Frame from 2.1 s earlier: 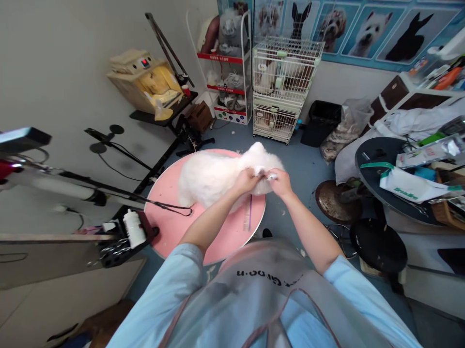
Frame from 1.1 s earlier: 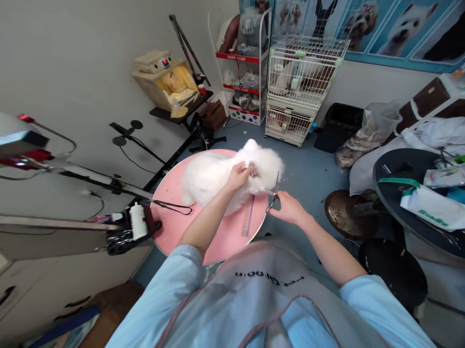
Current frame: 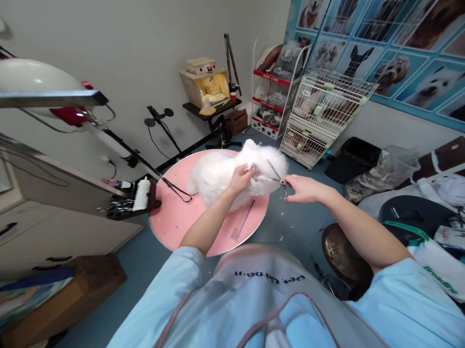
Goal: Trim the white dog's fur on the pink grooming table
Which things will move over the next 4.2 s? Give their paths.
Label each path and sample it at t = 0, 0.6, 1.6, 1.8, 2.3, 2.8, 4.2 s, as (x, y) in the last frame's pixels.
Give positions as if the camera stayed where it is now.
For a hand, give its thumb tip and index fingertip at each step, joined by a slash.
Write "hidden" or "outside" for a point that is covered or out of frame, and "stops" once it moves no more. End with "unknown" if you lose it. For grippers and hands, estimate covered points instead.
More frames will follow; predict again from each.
metal grooming scissors: (280, 180) (282, 171) (277, 168) (281, 170) (285, 177) (278, 170) (282, 160)
left hand: (258, 168)/(255, 174) (259, 168)/(256, 174) (257, 169)/(254, 175) (255, 169)/(252, 175) (254, 169)/(251, 174) (253, 173)/(251, 179) (246, 166)/(246, 168)
right hand: (289, 195)/(288, 187) (290, 187)/(288, 178) (292, 181)/(286, 176) (292, 185)/(289, 179) (287, 192)/(287, 186) (291, 183)/(286, 179) (287, 176)/(285, 170)

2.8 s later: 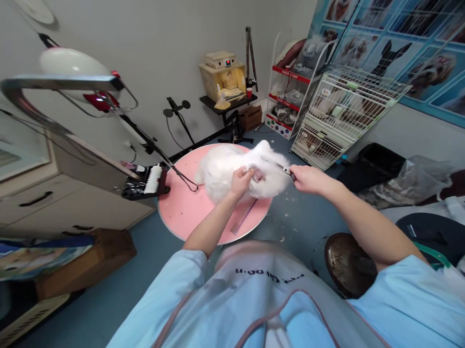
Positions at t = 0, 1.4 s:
metal grooming scissors: (283, 169) (288, 160)
left hand: (257, 170)/(254, 176) (250, 162)/(251, 165)

